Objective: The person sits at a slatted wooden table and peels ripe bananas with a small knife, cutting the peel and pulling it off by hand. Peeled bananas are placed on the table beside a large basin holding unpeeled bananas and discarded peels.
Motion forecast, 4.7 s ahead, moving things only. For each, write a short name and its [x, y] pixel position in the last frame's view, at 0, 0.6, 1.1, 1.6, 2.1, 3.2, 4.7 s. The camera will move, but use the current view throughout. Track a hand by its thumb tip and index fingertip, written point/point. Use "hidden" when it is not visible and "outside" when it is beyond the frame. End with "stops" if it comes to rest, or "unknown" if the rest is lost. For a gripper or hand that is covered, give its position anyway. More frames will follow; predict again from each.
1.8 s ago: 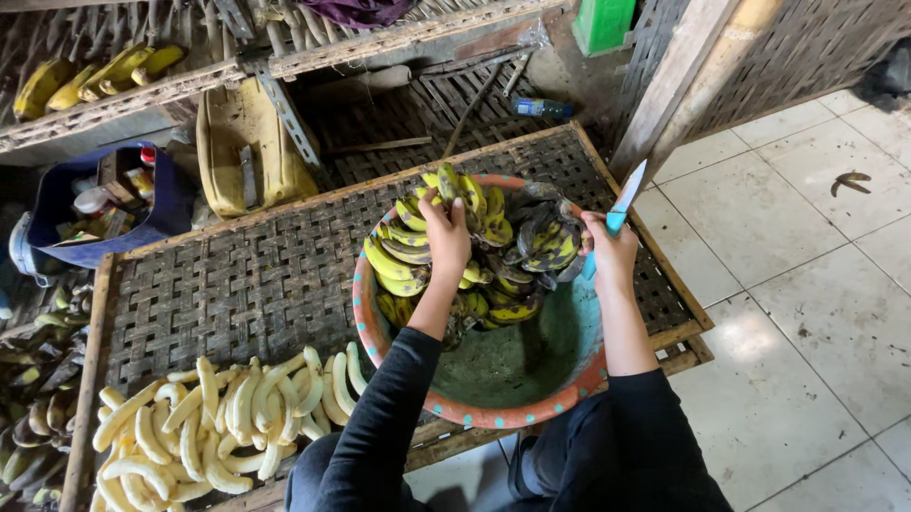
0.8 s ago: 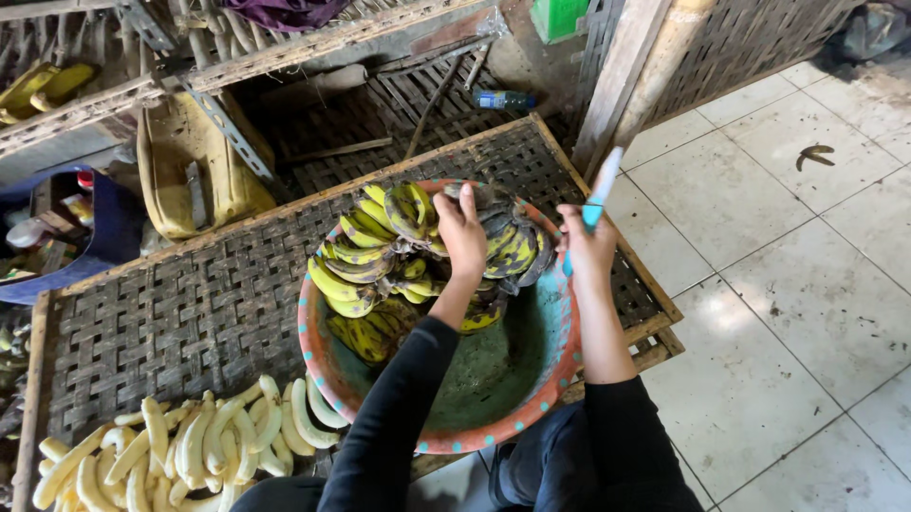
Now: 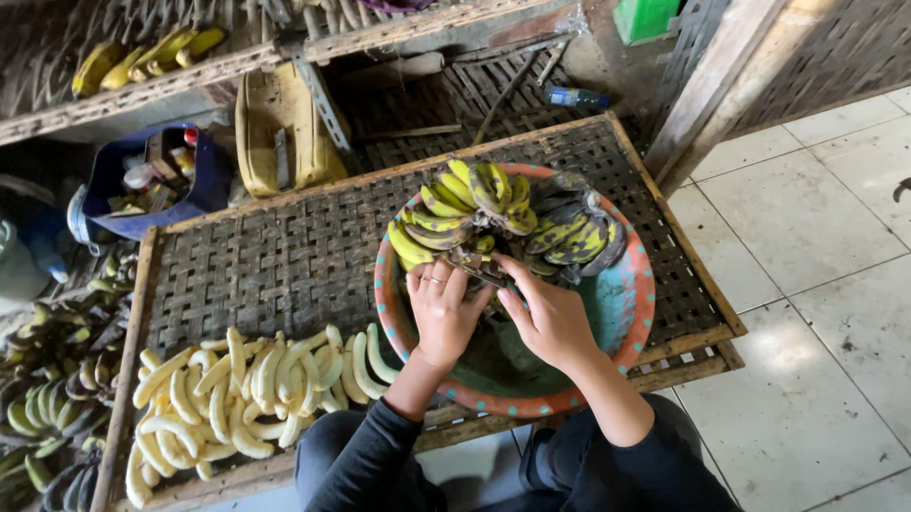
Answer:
small knife with turquoise handle: [491, 280] [473, 260] [505, 261] [498, 262] [555, 285] [517, 268] [555, 262]
small ripe banana: [470, 270] [464, 271] [484, 264] [481, 263] [449, 258] [478, 274] [508, 277]
left hand: [489, 285]/[471, 268] [483, 284]/[471, 269] [497, 284]/[489, 270] [491, 277]/[484, 268] [428, 257]/[432, 248] [458, 258]/[463, 238] [519, 282]/[511, 261]
right hand: [501, 291]/[500, 255] [487, 278]/[500, 263] [502, 277]/[514, 265] [495, 274]/[505, 258] [555, 270]/[553, 280] [496, 273]/[504, 285] [526, 261]/[522, 262]

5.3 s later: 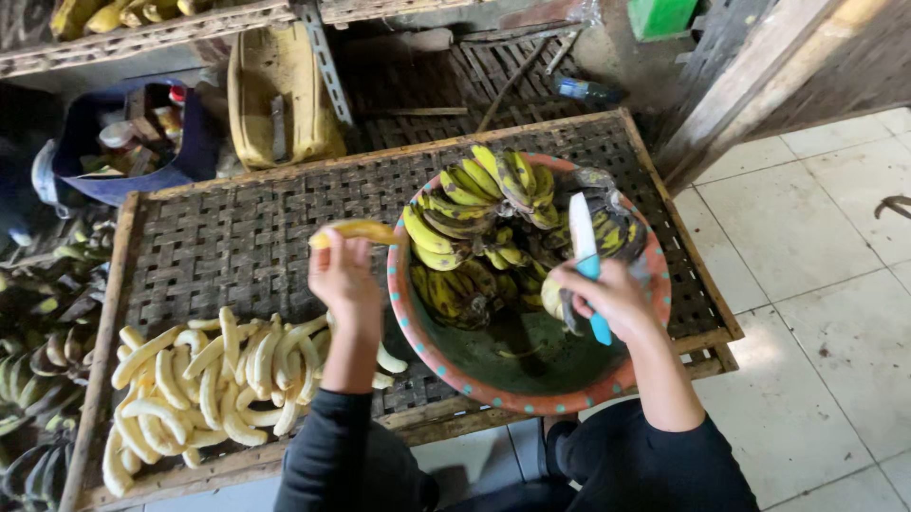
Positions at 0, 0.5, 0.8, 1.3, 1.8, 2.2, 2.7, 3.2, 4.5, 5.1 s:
small knife with turquoise handle: [588, 267] [607, 219] [699, 221] [704, 233] [681, 236] [635, 206] [576, 228] [526, 226] [572, 285] [677, 241]
small ripe banana: [356, 232] [263, 281] stops
curved ripe banana: hidden hidden hidden hidden hidden [576, 225] [565, 242] [518, 248] [503, 274] [533, 298]
left hand: [330, 234]/[334, 231] [375, 223]/[343, 194] [588, 284]/[596, 245] [563, 247]/[576, 224] [620, 213]/[627, 175] [581, 245]/[585, 208] [554, 261]/[561, 224] [509, 262]/[498, 228] [491, 253]/[506, 247] [535, 316]/[537, 282]
right hand: [559, 274]/[559, 277] [582, 226]/[585, 226] [673, 205]/[672, 201] [679, 218]/[677, 216] [662, 222]/[658, 222] [642, 218]/[640, 211] [590, 248]/[580, 227] [545, 241]/[534, 231] [544, 300]/[556, 276] [646, 238]/[648, 230]

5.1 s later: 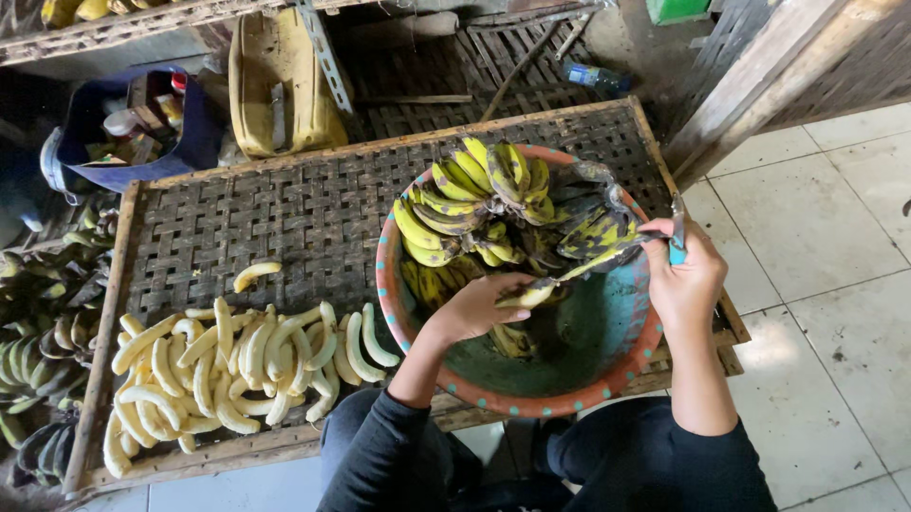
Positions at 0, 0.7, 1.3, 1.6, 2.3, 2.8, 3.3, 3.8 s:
small knife with turquoise handle: [678, 239] [600, 278] [602, 271] [597, 267] [570, 281] [647, 257] [621, 232] [648, 225]
curved ripe banana: [527, 296] [533, 310] [558, 276] [549, 264] [493, 256] [493, 267] [408, 265] [316, 262]
left hand: [529, 314]/[532, 278] [530, 321]/[542, 297] [559, 304]/[550, 267] [550, 274]/[549, 258] [480, 241]/[496, 234] [496, 255]/[502, 241] [326, 224]/[280, 213] [488, 232]/[481, 221]
right hand: [645, 235]/[647, 227] [575, 292]/[571, 275] [590, 260]/[581, 265] [586, 256]/[579, 258] [541, 301]/[547, 269] [602, 259]/[602, 251] [600, 245]/[607, 235] [613, 222]/[641, 223]

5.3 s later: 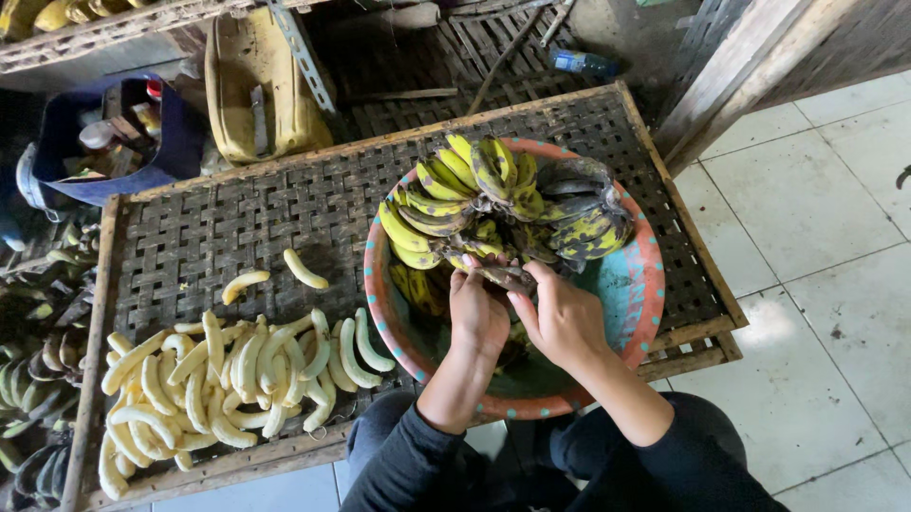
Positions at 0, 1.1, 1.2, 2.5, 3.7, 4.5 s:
small knife with turquoise handle: hidden [535, 292] [536, 296] [571, 286] [587, 269] [593, 256]
dark overripe banana: [498, 274] [495, 257] [495, 258] [478, 271] [494, 295] [522, 278]
left hand: [467, 254]/[479, 254] [471, 237]/[490, 220] [472, 237]/[490, 220] [467, 239]/[482, 240] [512, 274]/[511, 258] [516, 244]/[534, 252]
right hand: [513, 296]/[530, 264] [510, 294]/[522, 280] [514, 290]/[522, 280] [531, 296]/[552, 284] [570, 259]/[577, 245] [548, 259]/[557, 251]

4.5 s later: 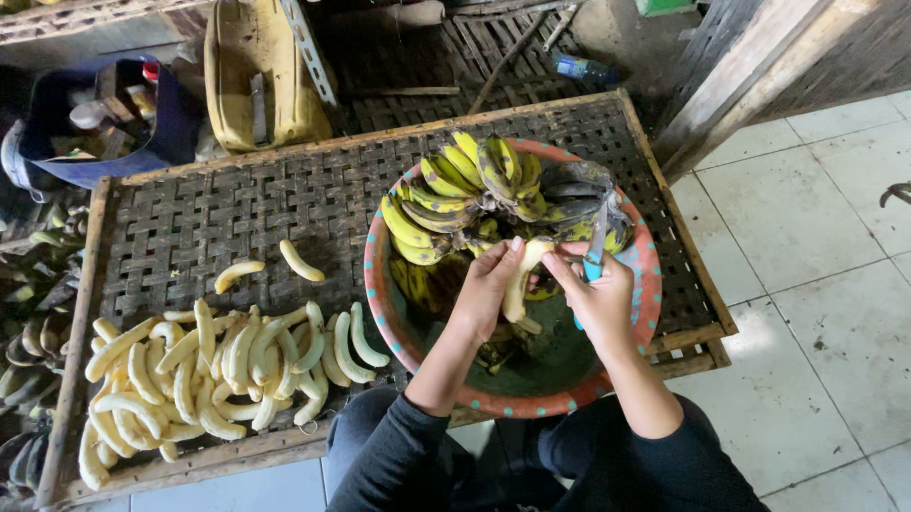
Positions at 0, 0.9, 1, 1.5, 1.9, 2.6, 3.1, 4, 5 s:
small knife with turquoise handle: [594, 259] [636, 276] [626, 269] [594, 259] [629, 280] [644, 215] [628, 216] [620, 236] [555, 237]
dark overripe banana: [522, 277] [467, 239] [465, 241] [545, 268] [510, 258] [291, 263] [306, 273] stops
spotted ripe banana: hidden hidden hidden hidden hidden hidden hidden [567, 253] [539, 243]
bunch of blackened bananas: [584, 208] [584, 208] [584, 208] [584, 208] [584, 208] [584, 208] [584, 208] [583, 214] [615, 240]
left hand: [517, 244]/[534, 253] [444, 225]/[455, 209] [454, 221]/[465, 208] [554, 283]/[559, 266] [485, 239]/[504, 229] [250, 236]/[261, 242] [373, 214]/[366, 196] [586, 256]/[570, 243] [546, 250]/[544, 231]
right hand: [549, 260]/[558, 252] [595, 256]/[598, 249] [582, 261]/[576, 248] [559, 259]/[560, 248] [593, 263]/[593, 259] [602, 229]/[634, 219] [600, 234]/[641, 216] [589, 236]/[638, 198] [566, 253]/[578, 224]

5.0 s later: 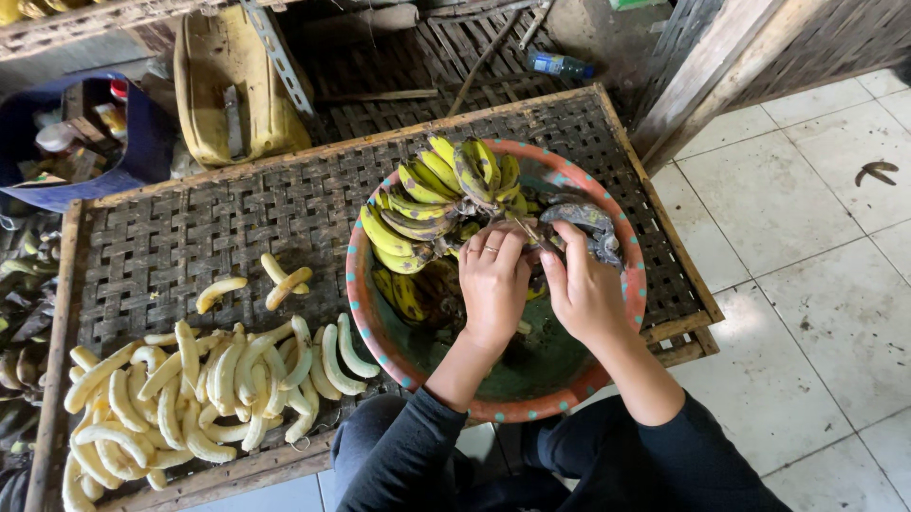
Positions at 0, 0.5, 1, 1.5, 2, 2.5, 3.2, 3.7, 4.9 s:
small knife with turquoise handle: [535, 238] [576, 251] [554, 261] [530, 282] [662, 229] [564, 232] [570, 238] [551, 238] [538, 240]
spotted ripe banana: [520, 245] [520, 240] [417, 227] [469, 241] [486, 260] [508, 266] [513, 264] [501, 235] [490, 258]
left hand: [527, 251]/[524, 233] [529, 259]/[523, 233] [382, 216]/[369, 182] [452, 222]/[457, 192] [487, 228]/[493, 206] [502, 236]/[513, 214] [509, 238]/[514, 213] [487, 230]/[487, 206] [465, 233]/[472, 209]
right hand: [547, 253]/[557, 224] [577, 219]/[572, 239] [536, 280]/[536, 251] [503, 282]/[512, 271] [607, 225]/[609, 218] [515, 251]/[529, 234] [531, 229]/[531, 223] [531, 217]/[530, 226] [501, 240]/[507, 233]

